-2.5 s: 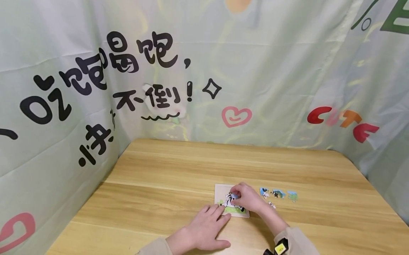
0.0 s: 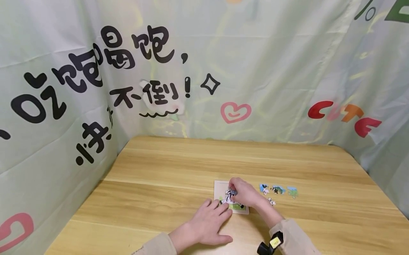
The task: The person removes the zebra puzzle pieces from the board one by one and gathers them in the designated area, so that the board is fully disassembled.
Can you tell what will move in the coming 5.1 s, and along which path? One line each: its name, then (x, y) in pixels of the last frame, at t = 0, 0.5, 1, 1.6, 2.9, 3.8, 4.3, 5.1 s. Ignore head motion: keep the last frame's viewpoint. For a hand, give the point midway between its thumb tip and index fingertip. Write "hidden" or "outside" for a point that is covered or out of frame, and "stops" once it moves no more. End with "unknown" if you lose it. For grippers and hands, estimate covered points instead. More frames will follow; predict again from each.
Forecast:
zebra puzzle piece with striped torso: (230, 195) (230, 194) (231, 194) (233, 194) (239, 196) (284, 205) stops
right hand: (234, 196) (233, 195) (234, 193) (238, 194) (246, 195) (287, 204) (287, 206) (255, 192)

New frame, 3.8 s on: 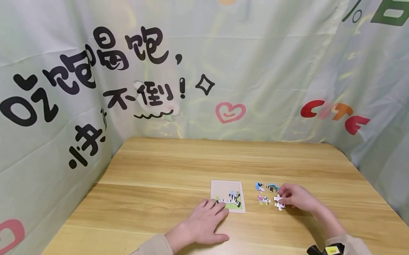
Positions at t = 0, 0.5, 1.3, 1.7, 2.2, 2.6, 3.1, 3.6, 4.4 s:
right hand: (282, 201) (282, 204) (251, 191) (238, 195) (238, 197) (239, 199) stops

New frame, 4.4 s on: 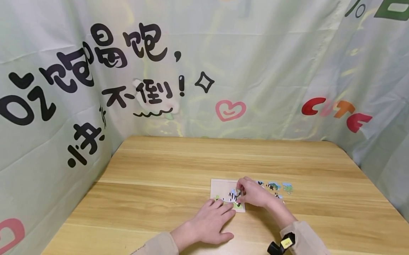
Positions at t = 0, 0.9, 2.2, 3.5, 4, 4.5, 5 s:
zebra puzzle piece with rump and sky: (235, 194) (236, 194) (292, 198) (293, 202) stops
left hand: (238, 225) (238, 225) (238, 224) (238, 224) (237, 225) (228, 231) (226, 231)
right hand: (241, 197) (243, 194) (300, 198) (297, 198) (266, 186) (229, 196) (224, 202)

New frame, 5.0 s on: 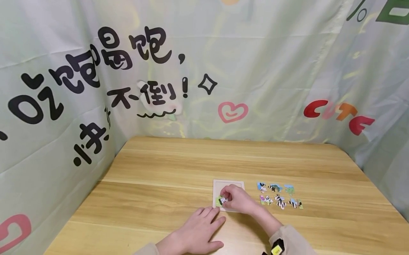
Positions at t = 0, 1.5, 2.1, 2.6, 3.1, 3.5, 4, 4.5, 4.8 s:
green corner puzzle piece with front hoof: (220, 202) (221, 201) (221, 200) (234, 190) (263, 199) (271, 217) stops
right hand: (226, 203) (225, 202) (226, 198) (240, 188) (267, 197) (274, 214) (274, 220) (274, 219) (269, 208)

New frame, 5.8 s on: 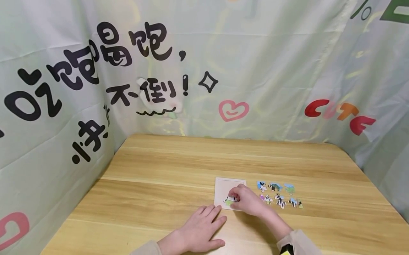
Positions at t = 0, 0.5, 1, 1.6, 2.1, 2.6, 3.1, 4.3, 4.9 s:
green edge puzzle piece with zebra legs: (230, 202) (230, 202) (230, 202) (229, 202) (230, 202) (231, 200) (244, 191) (288, 215) (285, 216)
right hand: (234, 203) (235, 204) (234, 203) (235, 204) (234, 202) (235, 200) (247, 192) (291, 215) (288, 218)

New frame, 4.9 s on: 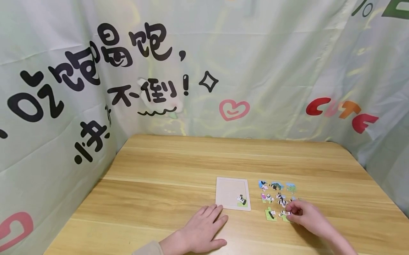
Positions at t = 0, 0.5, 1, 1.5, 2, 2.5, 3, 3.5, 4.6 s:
green corner puzzle piece with hind leg: (242, 201) (242, 201) (242, 201) (242, 201) (242, 200) (242, 201) (251, 200) (286, 203) (305, 217)
right hand: (290, 217) (289, 219) (292, 204) (266, 189) (246, 200) (246, 203) (256, 197) (291, 200) (309, 216)

